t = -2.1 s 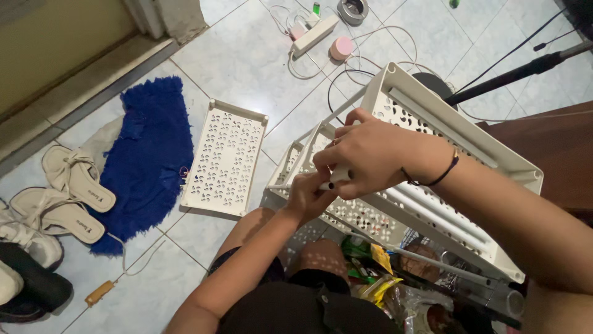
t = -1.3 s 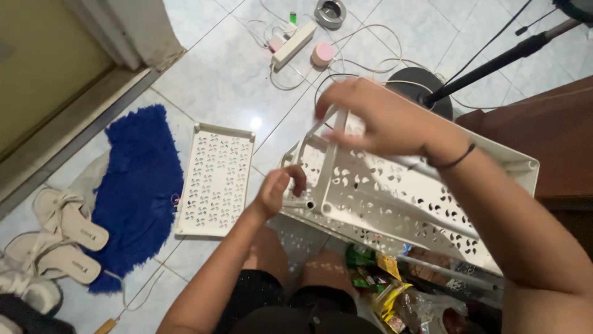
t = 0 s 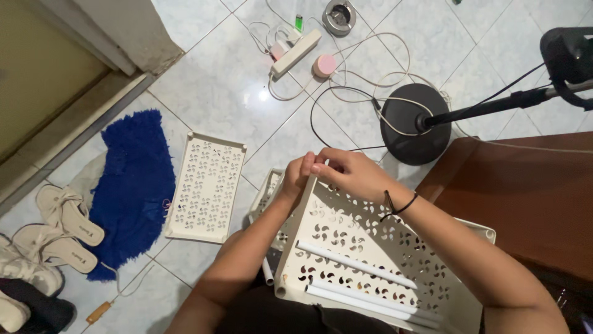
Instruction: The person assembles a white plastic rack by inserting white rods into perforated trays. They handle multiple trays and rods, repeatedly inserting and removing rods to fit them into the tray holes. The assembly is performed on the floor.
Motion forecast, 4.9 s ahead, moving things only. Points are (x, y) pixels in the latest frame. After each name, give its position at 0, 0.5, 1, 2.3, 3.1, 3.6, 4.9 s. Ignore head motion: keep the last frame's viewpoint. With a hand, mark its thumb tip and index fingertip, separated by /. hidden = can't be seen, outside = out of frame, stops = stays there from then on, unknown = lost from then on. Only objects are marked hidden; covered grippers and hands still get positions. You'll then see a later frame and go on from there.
white perforated plastic tray: (375, 255) (380, 252) (375, 255) (374, 257) (368, 251) (366, 260) (389, 247)
white two-tier rack with upright rods: (273, 213) (274, 218) (275, 222) (279, 227) (271, 201) (279, 209) (318, 308)
bunch of white rods: (366, 286) (370, 276) (367, 271) (378, 224) (375, 224) (378, 231) (366, 220)
left hand: (309, 155)/(321, 170) (309, 155)/(322, 171) (310, 157)/(324, 168) (337, 176)/(343, 181) (313, 203)/(313, 176) (310, 208)/(315, 181) (298, 243)/(279, 207)
right hand: (315, 168)/(320, 171) (310, 169)/(323, 176) (312, 171)/(313, 171) (320, 191)/(304, 180) (288, 181)/(299, 185) (308, 186)/(295, 172) outside/(428, 319)

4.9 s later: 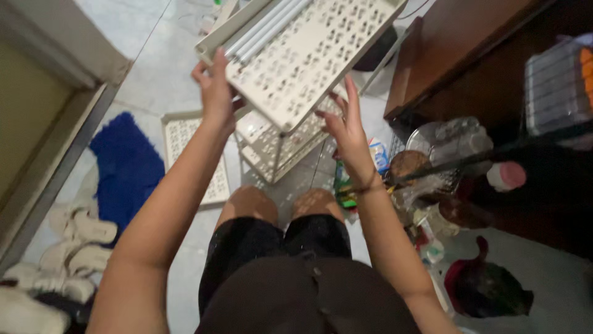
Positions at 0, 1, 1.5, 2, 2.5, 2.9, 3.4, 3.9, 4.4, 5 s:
white perforated plastic tray: (301, 48) (310, 54) (312, 56) (317, 54) (331, 54) (323, 45) (357, 58) (347, 75) (343, 85) (348, 89)
white two-tier rack with upright rods: (283, 141) (278, 155) (274, 155) (287, 152) (270, 117) (265, 113) (265, 94) (276, 108) (270, 111) (272, 114)
bunch of white rods: (269, 28) (272, 49) (270, 51) (276, 53) (299, 49) (298, 48) (327, 66) (317, 81) (317, 88) (331, 100)
left hand: (219, 53)/(210, 60) (261, 130)/(271, 129) (260, 134)/(273, 132) (276, 136)/(286, 132) (291, 140)/(294, 135) (296, 147)/(295, 146) (276, 133)/(287, 141) outside outside (265, 6)/outside
right hand: (329, 115)/(349, 78) (291, 142)/(291, 128) (302, 128)/(281, 125) (302, 123)/(290, 126) (304, 145)/(294, 138) (359, 21)/(353, 12) outside outside outside outside

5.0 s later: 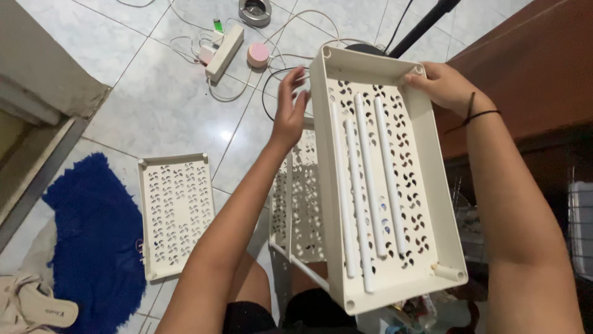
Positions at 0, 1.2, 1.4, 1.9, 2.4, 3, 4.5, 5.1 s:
white perforated plastic tray: (387, 176) (367, 157) (365, 158) (373, 152) (373, 166) (388, 176) (260, 184) (116, 212)
white two-tier rack with upright rods: (301, 195) (298, 165) (295, 167) (305, 174) (298, 173) (310, 185) hidden (310, 168)
bunch of white rods: (368, 186) (401, 175) (396, 177) (402, 169) (401, 182) (415, 194) (307, 194) (131, 159)
left hand: (306, 93)/(303, 70) (314, 246)/(324, 232) (313, 250)/(324, 232) (320, 249)/(323, 234) (320, 260)/(328, 258) (312, 275)/(316, 271) (201, 236)/(197, 183) (183, 291)/(109, 276)
right hand: (407, 79)/(404, 75) (368, 246)/(346, 237) (363, 243)/(340, 236) (356, 331)/(344, 313) (323, 287)/(314, 276) outside/(325, 323) outside (169, 202)/(167, 161)

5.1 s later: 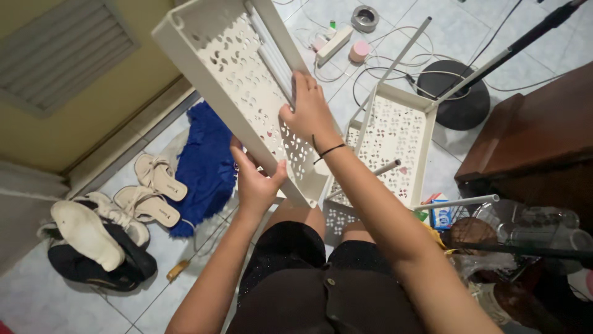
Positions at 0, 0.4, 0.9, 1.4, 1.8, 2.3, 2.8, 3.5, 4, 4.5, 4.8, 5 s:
white perforated plastic tray: (250, 97) (248, 125) (244, 140) (248, 135) (247, 147) (247, 150) (255, 139) stops
bunch of white rods: (275, 60) (262, 98) (267, 130) (288, 117) (289, 150) (261, 160) (233, 163) (194, 160) (195, 156) (215, 153) stops
left hand: (283, 164)/(240, 132) (271, 173)/(234, 149) (252, 176)/(223, 158) (222, 135)/(219, 119) (220, 142)/(217, 130) (222, 148)/(215, 140) (229, 162)/(229, 157) (197, 157)/(193, 153) (199, 159)/(191, 151) (339, 178)/(338, 148) (363, 198)/(367, 170) (364, 191)/(366, 175)
right hand: (285, 105)/(297, 71) (268, 124)/(277, 106) (265, 137)/(270, 126) (278, 102)/(283, 104) (280, 129)/(281, 132) (251, 139)/(251, 143) (219, 141)/(214, 143) (197, 172)/(207, 154) (207, 165)/(210, 145) (373, 139)/(382, 125) (355, 209)/(355, 200) (382, 199)/(406, 189)

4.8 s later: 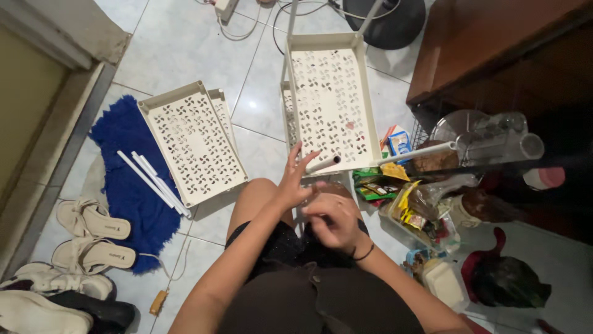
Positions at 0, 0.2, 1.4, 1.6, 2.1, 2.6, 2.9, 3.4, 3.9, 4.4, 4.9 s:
white two-tier rack with upright rods: (331, 104) (332, 102) (330, 103) (329, 104) (334, 108) (337, 108) (336, 109) (338, 111) (358, 124) (350, 125) (312, 97)
left hand: (323, 186)/(316, 155) (323, 175)/(318, 157) (317, 177)/(315, 156) (321, 176)/(313, 158) (320, 179)/(316, 163) (319, 180)/(309, 159) (317, 181)/(314, 161) (326, 184)/(328, 165) (332, 205)/(332, 186) (336, 202)/(334, 183) (295, 167)/(296, 142)
right hand: (313, 218)/(309, 210) (338, 195)/(360, 175) (347, 164)/(331, 168) (351, 160)/(335, 167) (340, 167)/(327, 169) (350, 162)/(335, 175) (353, 152)/(328, 177) (340, 180)/(346, 187) (331, 200)/(329, 208) (326, 204)/(323, 210) (281, 148)/(278, 168)

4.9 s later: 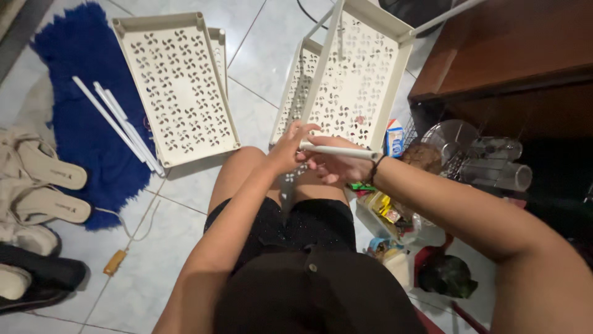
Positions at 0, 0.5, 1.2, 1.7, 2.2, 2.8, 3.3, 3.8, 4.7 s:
white two-tier rack with upright rods: (350, 79) (336, 36) outside outside (340, 8) (347, 13) outside (346, 1) (333, 16)
left hand: (311, 155)/(320, 127) (267, 36)/(264, 25) outside (280, 13)/(264, 17) (281, 21)/(272, 21) (287, 22)/(276, 15) outside (230, 8)/(231, 15) (372, 91)/(397, 64)
right hand: (307, 136)/(301, 159) (358, 187)/(341, 187) (344, 45)/(332, 61) (276, 54)/(276, 57) (276, 86)/(279, 84) (283, 85)/(281, 87) (285, 2)/(279, 22) (395, 88)/(386, 101) (361, 106)/(360, 108)

